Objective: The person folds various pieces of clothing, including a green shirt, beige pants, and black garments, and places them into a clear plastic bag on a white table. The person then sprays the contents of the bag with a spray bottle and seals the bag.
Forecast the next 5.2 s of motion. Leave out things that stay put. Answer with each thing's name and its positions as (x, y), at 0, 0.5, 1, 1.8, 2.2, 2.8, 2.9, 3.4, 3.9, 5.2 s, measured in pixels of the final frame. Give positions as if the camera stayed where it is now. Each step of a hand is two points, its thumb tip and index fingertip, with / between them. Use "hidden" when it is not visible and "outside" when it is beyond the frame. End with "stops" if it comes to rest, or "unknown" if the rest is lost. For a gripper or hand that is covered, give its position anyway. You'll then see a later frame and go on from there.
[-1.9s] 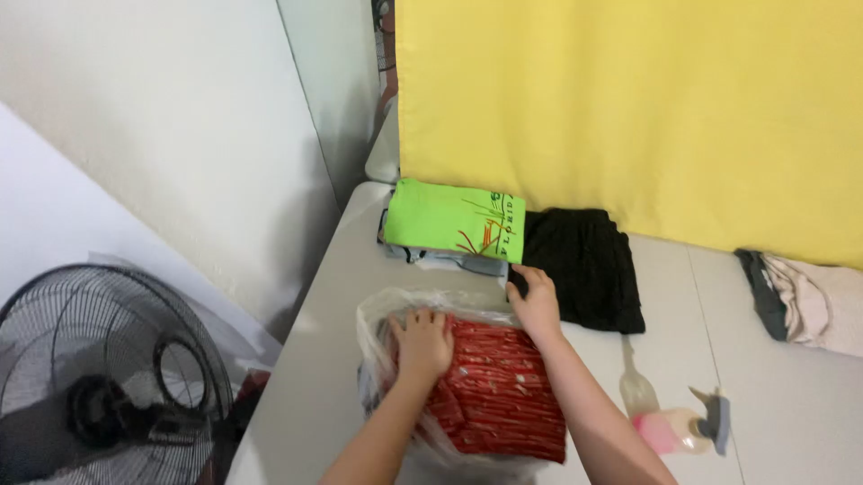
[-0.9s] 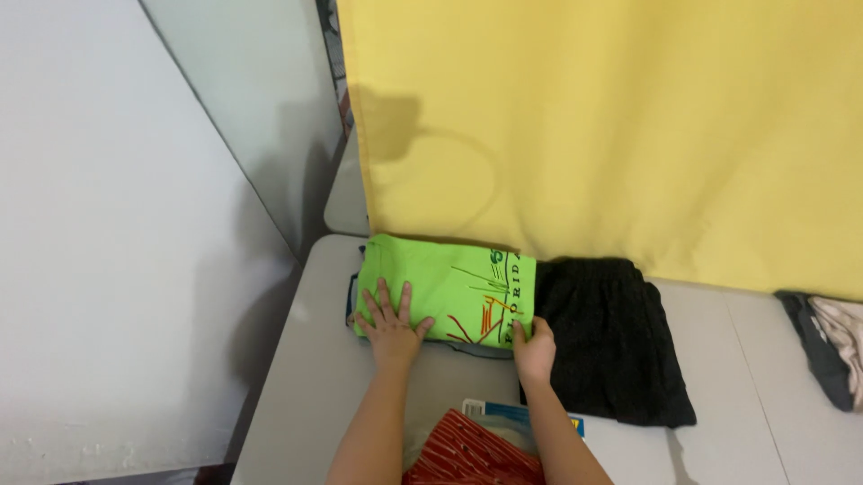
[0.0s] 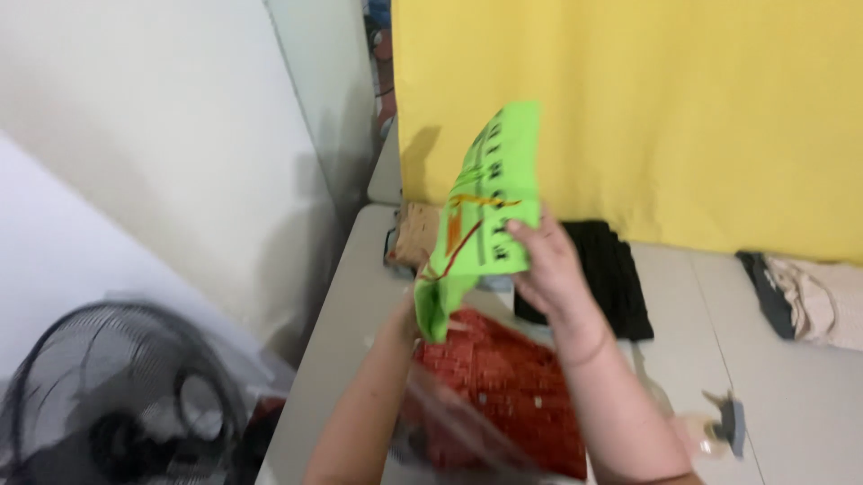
neon green printed shirt: (479, 216) (465, 367) (473, 406) (483, 406) (479, 415) (479, 415) (480, 410) (473, 395) (470, 396) (482, 407)
clear plastic bag: (479, 404) (479, 404) (479, 404) (473, 396) (469, 385) (479, 399) (484, 398) (480, 391) (491, 387) (499, 414)
left hand: (429, 251)/(439, 262) (426, 340)/(393, 330) (398, 478)/(389, 435) (419, 327)/(414, 330) (417, 291)/(409, 294) (475, 430)/(457, 394) (476, 441)/(462, 387) (512, 459)/(548, 422) (512, 458)/(544, 450) (494, 377)/(485, 339)
right hand: (511, 218)/(514, 191) (535, 395)/(542, 366) (493, 445)/(482, 400) (452, 392)/(483, 336) (453, 390)/(477, 366) (582, 405)/(585, 393) (576, 436)/(596, 390) (569, 463)/(576, 410) outside/(604, 467) (511, 334)/(504, 319)

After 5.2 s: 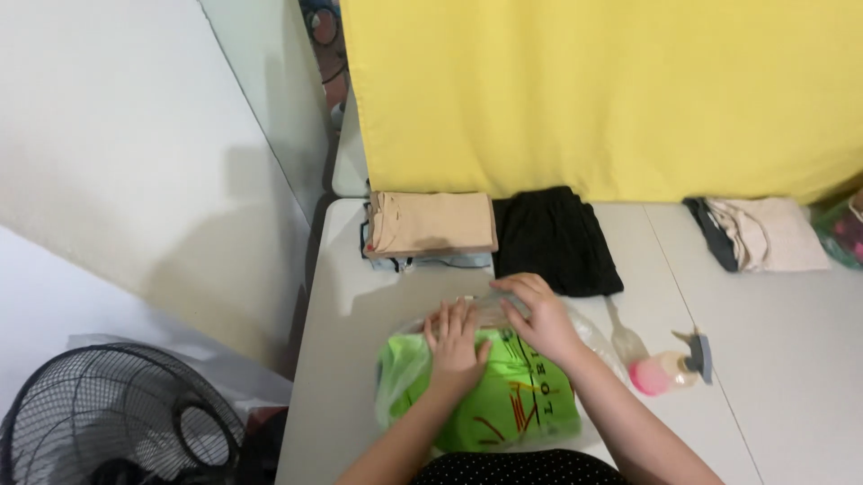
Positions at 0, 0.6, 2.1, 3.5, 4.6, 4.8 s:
light beige folded garment: (431, 221) (432, 220) (485, 227) (486, 364) stops
clear plastic bag: (496, 377) (486, 368) (486, 368) (493, 355) (481, 357) (491, 352)
left hand: (489, 344)/(475, 310) (484, 326)/(463, 301) (383, 283)/(434, 276) (405, 329)/(409, 305) (398, 280)/(416, 275) (408, 243)/(399, 212)
right hand: (503, 301)/(494, 288) (493, 239)/(496, 227) (508, 249)/(519, 218) (582, 398)/(595, 364) (525, 298)/(526, 270) (523, 243)/(526, 220)

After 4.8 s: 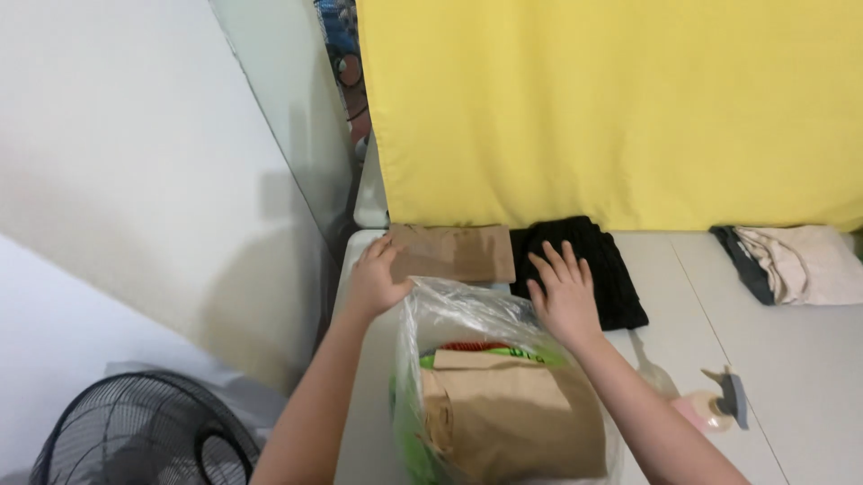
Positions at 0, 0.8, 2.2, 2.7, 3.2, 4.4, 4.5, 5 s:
brown folded shirt: (452, 253) (452, 253) (469, 196) (480, 368) (471, 430) (476, 383) stops
clear plastic bag: (502, 391) (476, 391) (476, 391) (476, 391) (476, 391) (489, 373) (487, 371) (487, 385)
left hand: (411, 282)/(402, 250) (441, 284)/(418, 238) (378, 239)/(422, 246) (397, 353)/(369, 334) (431, 419)/(408, 389) (399, 335)/(400, 323) (378, 348)/(389, 326) (398, 352)/(416, 340)
right hand: (529, 281)/(531, 257) (479, 266)/(495, 246) (482, 190)/(503, 145) (569, 380)/(575, 333) (524, 395)/(526, 374) (497, 416)/(491, 371) (498, 418)/(490, 373) (498, 416)/(502, 403)

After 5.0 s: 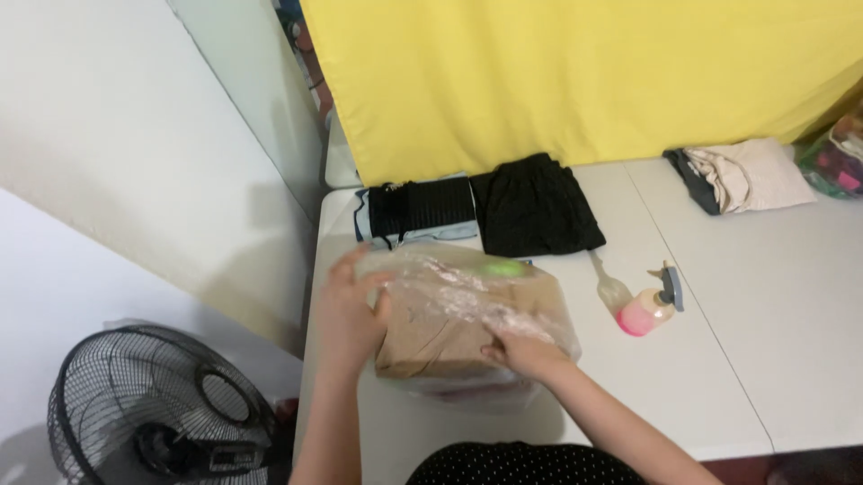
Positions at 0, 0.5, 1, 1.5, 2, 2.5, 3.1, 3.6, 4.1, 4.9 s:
black ribbed top: (422, 207) (422, 207) (422, 207) (431, 218) (430, 238) (433, 197) (613, 254) (630, 367) (607, 386) (601, 377)
light blue top with dark piping: (431, 233) (431, 233) (431, 233) (431, 233) (434, 257) (442, 227) (591, 326) (600, 402) (590, 428) (593, 395)
navy blue folded top: hidden hidden hidden hidden hidden hidden (512, 155) (591, 264) (575, 293) (575, 300)
clear plastic bag: (469, 323) (451, 325) (437, 328) stops
left hand: (382, 292)/(396, 279) (416, 265)/(402, 229) (394, 229)/(370, 208) (398, 212)/(359, 231) (402, 241)/(371, 247) (400, 193)/(371, 190) (553, 226)/(534, 182) (603, 317)/(598, 274) (606, 337)/(607, 299) (585, 324)/(586, 309)
right hand: (481, 350)/(486, 341) (480, 284)/(472, 265) (470, 251)/(474, 232) (477, 214)/(496, 222) (463, 242)/(491, 243) (485, 202)/(489, 197) (673, 325)/(683, 292) (648, 446)/(656, 424) (627, 445)/(644, 455) (639, 420)/(662, 426)

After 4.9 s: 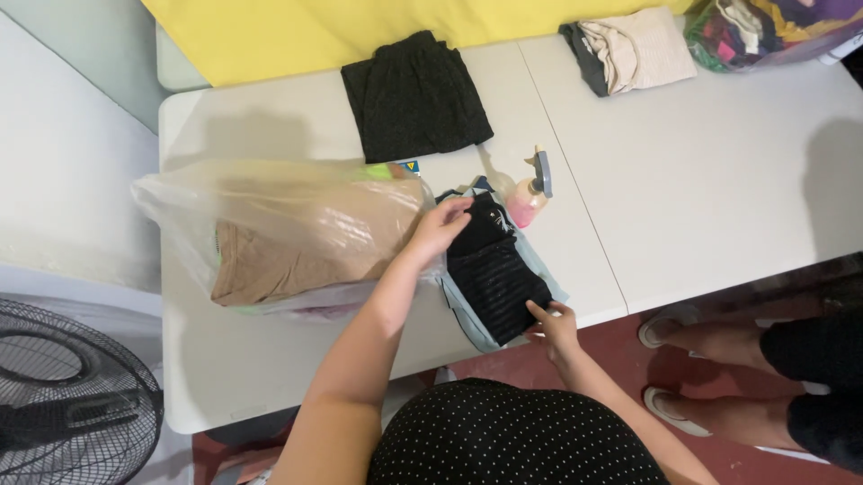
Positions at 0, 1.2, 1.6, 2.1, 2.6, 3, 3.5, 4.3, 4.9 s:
black ribbed top: (491, 267) (268, 362) (260, 322) (292, 258) (266, 244) (269, 234) stops
light blue top with dark piping: (469, 313) (469, 313) (469, 313) (469, 313) (469, 313) (469, 313) (469, 313) (489, 281) (504, 254)
left hand: (472, 215)/(474, 200) (200, 337)/(199, 318) (213, 301)/(214, 288) (253, 243)/(209, 213) (306, 252)/(291, 211) (314, 254)/(303, 216) (450, 301)/(465, 264) (463, 255)/(446, 227) (469, 227)/(466, 244)
right hand: (529, 302)/(552, 304) (348, 301)/(333, 295) (306, 254)/(325, 226) (375, 245)/(377, 226) (334, 261)/(321, 230) (409, 294)/(394, 277) (514, 317)/(538, 325) (527, 318)/(540, 319) (532, 266)/(537, 237)

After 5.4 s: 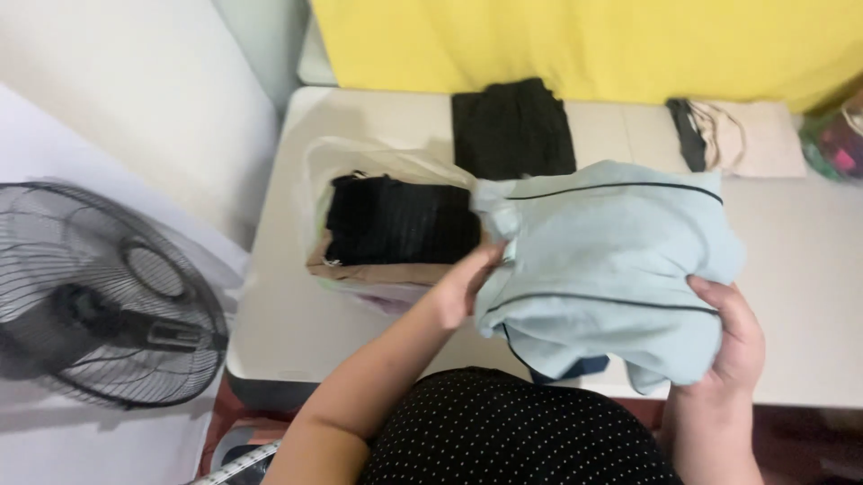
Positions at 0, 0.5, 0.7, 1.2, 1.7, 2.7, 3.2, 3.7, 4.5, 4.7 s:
light blue top with dark piping: (607, 269) (392, 276) (392, 259) (418, 241) stops
navy blue folded top: (573, 369) (573, 369) (573, 369) (573, 369) (573, 369) (570, 322) (560, 321) (583, 349) (519, 270) (402, 224)
left hand: (504, 248)/(519, 253) (325, 247)/(309, 240) (321, 230)/(306, 226) (373, 209)/(337, 184) (388, 213)/(382, 178) (462, 281)/(481, 242) (565, 311)/(593, 277) (555, 296)/(534, 294) (428, 240)/(412, 223) (360, 198)/(332, 168)
right hand: (704, 293)/(687, 249) (469, 272)/(462, 261) (470, 249)/(461, 248) (491, 251)/(514, 208) (461, 245)/(454, 219) (582, 372)/(618, 380) (569, 368)/(589, 375) (604, 381)/(614, 354) (643, 310)/(642, 275) (530, 242)/(544, 212)

